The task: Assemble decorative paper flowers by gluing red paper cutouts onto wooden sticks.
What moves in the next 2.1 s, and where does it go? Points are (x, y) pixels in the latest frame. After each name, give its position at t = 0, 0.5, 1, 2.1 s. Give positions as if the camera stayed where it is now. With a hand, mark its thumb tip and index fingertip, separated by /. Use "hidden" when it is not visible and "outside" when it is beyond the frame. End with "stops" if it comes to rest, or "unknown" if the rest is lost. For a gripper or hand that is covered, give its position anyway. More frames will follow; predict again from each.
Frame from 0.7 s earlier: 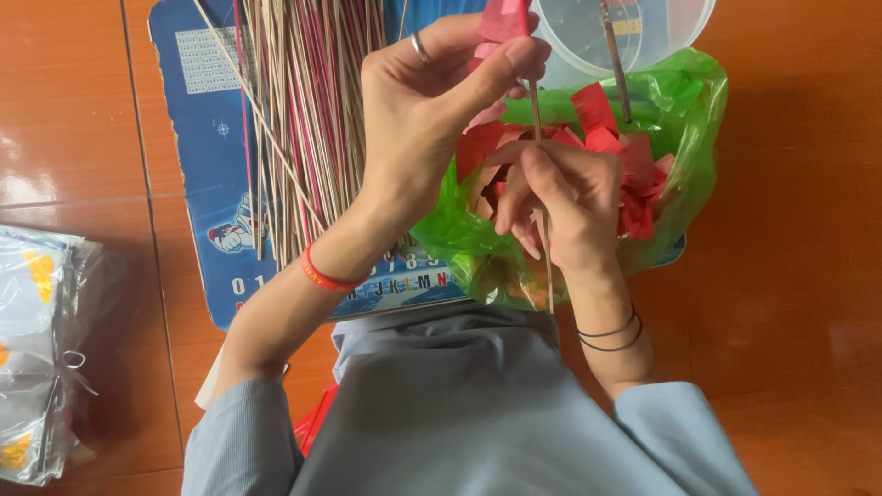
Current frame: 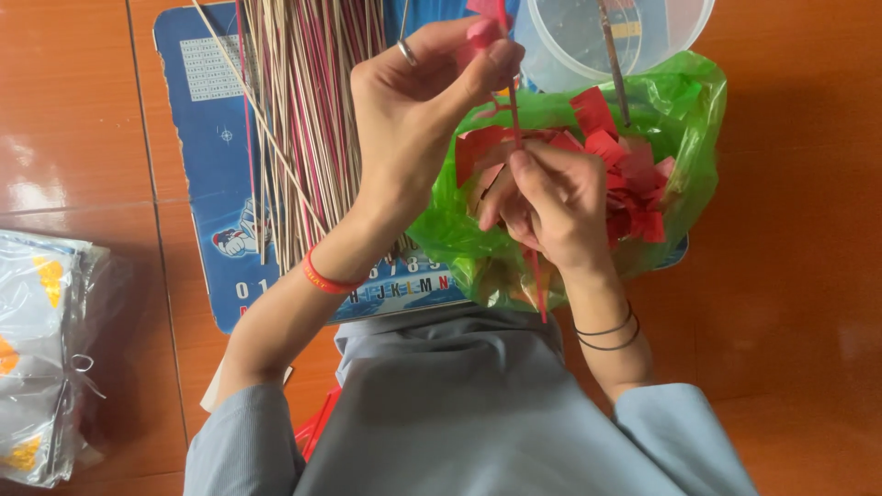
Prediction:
wooden stick wrapped with red fringed paper: (514, 110) (473, 37) (425, 12) (438, 21)
left hand: (497, 56)/(498, 34) (459, 10)/(463, 0) outside outside
right hand: (526, 154)/(487, 174) (512, 76)/(450, 96) (460, 55)/(436, 44) (481, 59)/(434, 81)

